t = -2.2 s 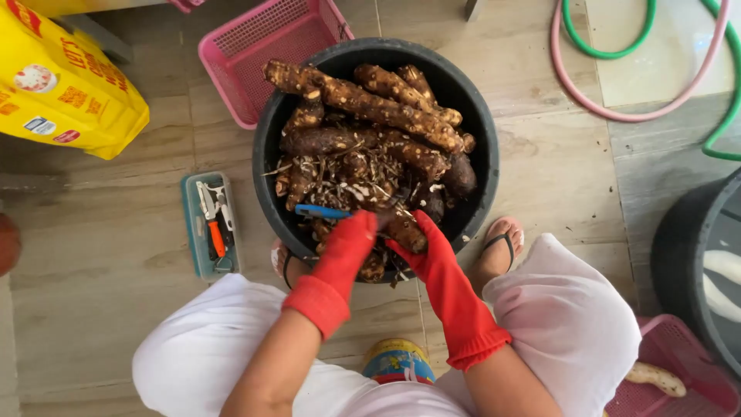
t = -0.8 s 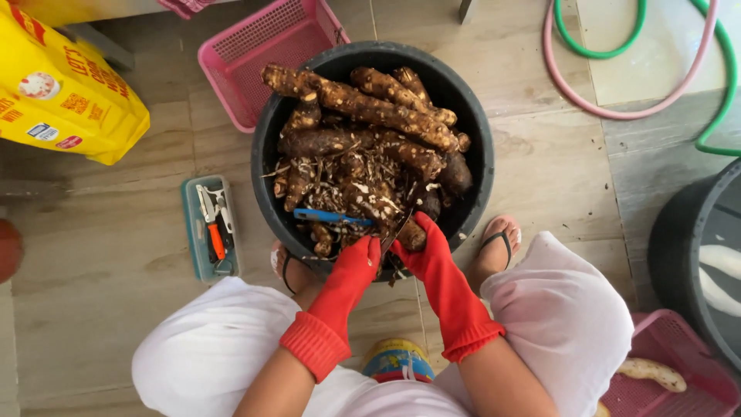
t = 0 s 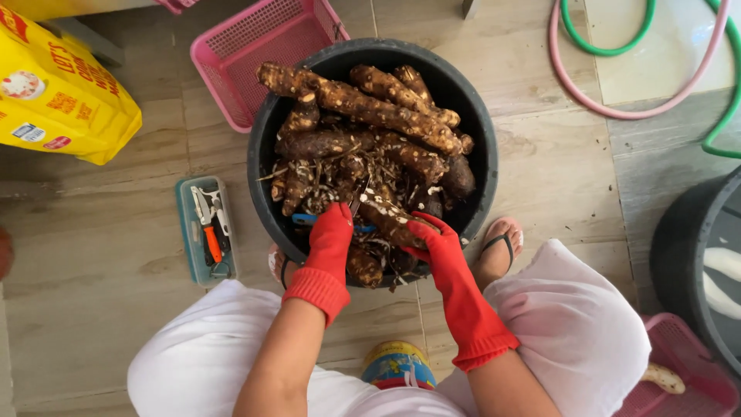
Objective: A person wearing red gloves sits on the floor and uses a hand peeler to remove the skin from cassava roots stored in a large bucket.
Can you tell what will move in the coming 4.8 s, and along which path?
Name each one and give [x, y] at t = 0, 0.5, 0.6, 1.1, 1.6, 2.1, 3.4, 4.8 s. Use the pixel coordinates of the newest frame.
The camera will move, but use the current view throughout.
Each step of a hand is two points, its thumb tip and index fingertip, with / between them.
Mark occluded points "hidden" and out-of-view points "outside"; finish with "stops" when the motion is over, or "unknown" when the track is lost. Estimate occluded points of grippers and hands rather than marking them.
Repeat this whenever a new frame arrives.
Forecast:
brown cassava root: [391, 219] [378, 212] [381, 213] [385, 215] [376, 209] [384, 217] [384, 219] [372, 214]
yellow-handled metal peeler: [351, 211] [387, 244] [394, 248] [341, 201] [395, 236] [339, 198] hidden [367, 237]
left hand: [343, 202]/[340, 212] [383, 236]/[383, 242] [394, 242]/[396, 264] [332, 193]/[329, 204] [383, 231]/[381, 237] [328, 189]/[322, 198] [333, 200]/[330, 209] [394, 234]/[362, 227]
right hand: [407, 221]/[414, 210] [412, 215]/[416, 212] [412, 212]/[420, 209] [417, 205]/[421, 215] [422, 206]/[422, 218] [427, 205]/[422, 216] [412, 209]/[411, 219] [411, 212]/[407, 224]

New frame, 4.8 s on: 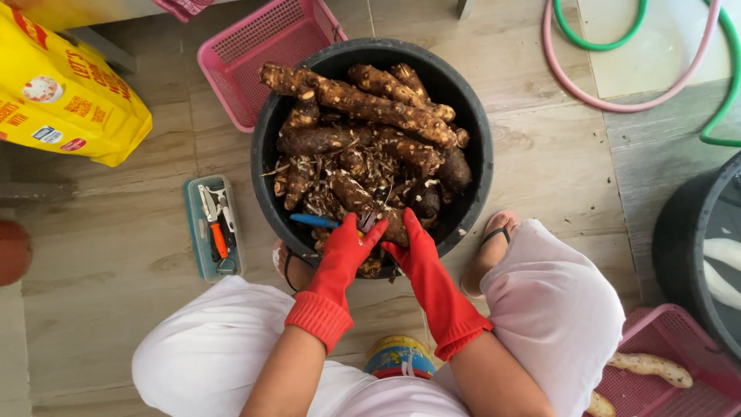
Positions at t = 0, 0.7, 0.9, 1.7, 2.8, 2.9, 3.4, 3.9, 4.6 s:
yellow-handled metal peeler: [362, 228] [366, 229] hidden hidden [353, 213] [359, 216] [366, 224] [372, 231] hidden
left hand: [388, 224]/[359, 220] [387, 217]/[370, 225] [371, 221]/[365, 241] [336, 204]/[340, 216] [348, 201]/[352, 214] [354, 208]/[356, 218] [325, 202]/[333, 221] [371, 219]/[367, 230] [363, 246]/[365, 247]
right hand: [405, 204]/[403, 217] [405, 206]/[402, 219] [407, 206]/[402, 221] [404, 207]/[396, 221] [416, 206]/[395, 226] [417, 208]/[394, 229] [410, 212]/[402, 230] [400, 213]/[391, 237] [406, 210]/[390, 230]

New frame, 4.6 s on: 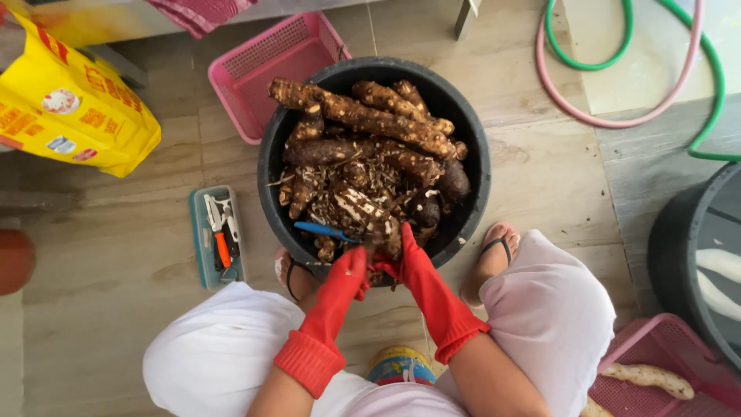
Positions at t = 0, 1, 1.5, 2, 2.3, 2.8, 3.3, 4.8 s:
yellow-handled metal peeler: hidden [344, 237] [346, 236] [345, 236] [346, 235] [348, 236] [346, 236] [350, 198]
left hand: [363, 251]/[365, 253] [352, 232]/[338, 230] [354, 231]/[342, 231] [355, 231]/[346, 234] [358, 232]/[347, 234] [359, 231]/[348, 233] [355, 231]/[348, 236] [361, 205]/[352, 191]
right hand: [404, 216]/[389, 238] [388, 224]/[403, 227] [389, 223]/[405, 226] [390, 223]/[406, 225] [390, 223]/[406, 225] [389, 224]/[404, 226] [390, 224]/[405, 226] [356, 245]/[369, 198]

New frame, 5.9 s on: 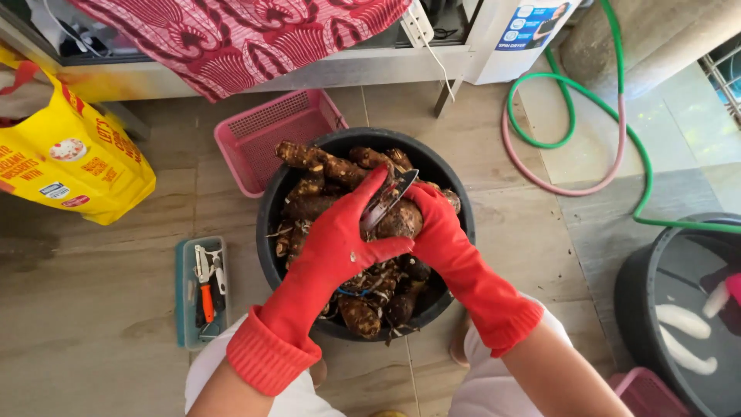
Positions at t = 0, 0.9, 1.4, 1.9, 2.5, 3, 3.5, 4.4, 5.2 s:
brown cassava root: [408, 215] [431, 191] [437, 186] [439, 202] [411, 200] [410, 201] [404, 207] [411, 197] [405, 196]
yellow-handled metal peeler: [376, 213] [382, 192] [393, 184] [394, 195] [374, 183] [362, 184] [383, 190] [393, 191] [396, 198]
left hand: [417, 252]/[389, 167] [410, 220]/[384, 157] [415, 214]/[390, 152] [410, 216]/[391, 168] [374, 201]/[366, 156] [395, 186]/[361, 133] [421, 221]/[382, 143] [423, 208]/[397, 155] [416, 209]/[383, 168]
right hand: [384, 239]/[392, 192] [400, 202]/[404, 175] [401, 196]/[405, 164] [403, 222]/[405, 174] [399, 216]/[403, 174] [389, 219]/[401, 173] [387, 226]/[394, 181] [395, 216]/[409, 174] [387, 211]/[401, 176]

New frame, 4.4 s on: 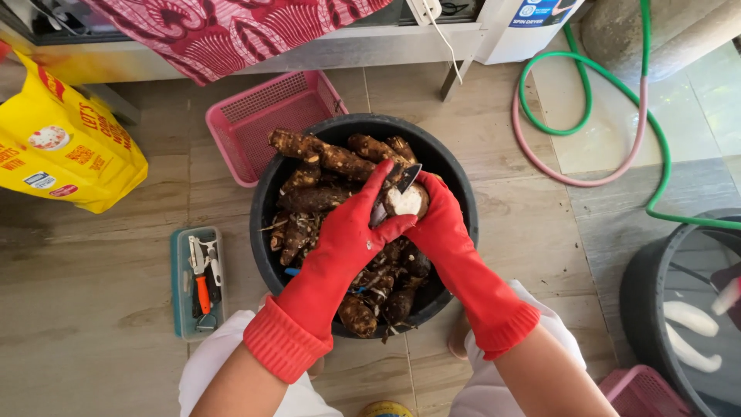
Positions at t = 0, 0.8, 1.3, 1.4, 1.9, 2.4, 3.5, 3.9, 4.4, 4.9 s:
brown cassava root: [406, 204] [400, 203] [399, 202] [405, 205] [412, 211] [413, 217] [411, 215] [410, 212] [426, 202] [424, 203]
yellow-handled metal peeler: [386, 202] [389, 206] [386, 211] [377, 198] [350, 230] [375, 214] [368, 221] stops
left hand: [419, 221]/[391, 161] [411, 219]/[376, 173] [402, 214]/[370, 197] [385, 183]/[371, 198] [358, 189]/[364, 231] [415, 242]/[376, 213] [398, 213]/[392, 227] [406, 241]/[366, 212] [407, 230]/[370, 224] [402, 215]/[382, 227]
right hand: [389, 224]/[404, 179] [381, 220]/[396, 181] [384, 222]/[397, 179] [385, 225]/[401, 181] [384, 236]/[393, 184] [387, 255]/[388, 198] [382, 241]/[386, 191] [377, 242]/[384, 200] [379, 235]/[392, 186] [376, 232]/[383, 194]

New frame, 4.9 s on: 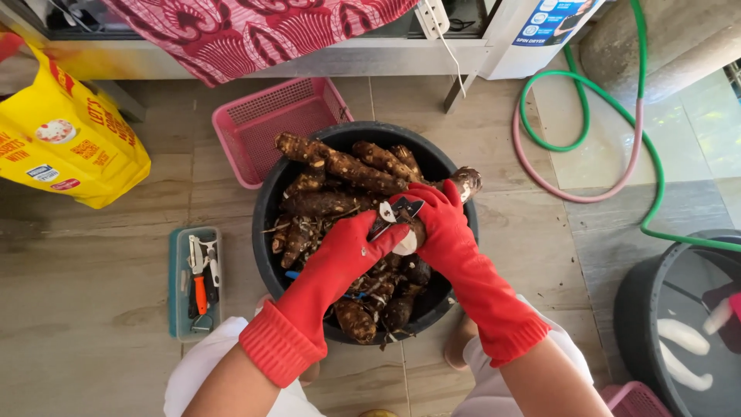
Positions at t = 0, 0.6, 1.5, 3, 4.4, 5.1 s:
brown cassava root: [433, 211] [426, 214] [430, 218] [385, 291] [365, 314] [370, 314]
yellow-handled metal peeler: [383, 224] [385, 228] hidden [323, 228] stops
blue peeler: [294, 275] [294, 275] [294, 275] [352, 285] [363, 315] [363, 312]
left hand: [415, 221]/[392, 232] [406, 225]/[391, 239] [328, 242]/[326, 226] [349, 285]/[352, 277] [352, 324]/[340, 327] [354, 327]/[340, 331]
right hand: [384, 237]/[392, 200] [383, 241]/[386, 203] [401, 225]/[429, 179] [398, 303]/[400, 300] [379, 333]/[387, 312] [381, 331]/[387, 311]

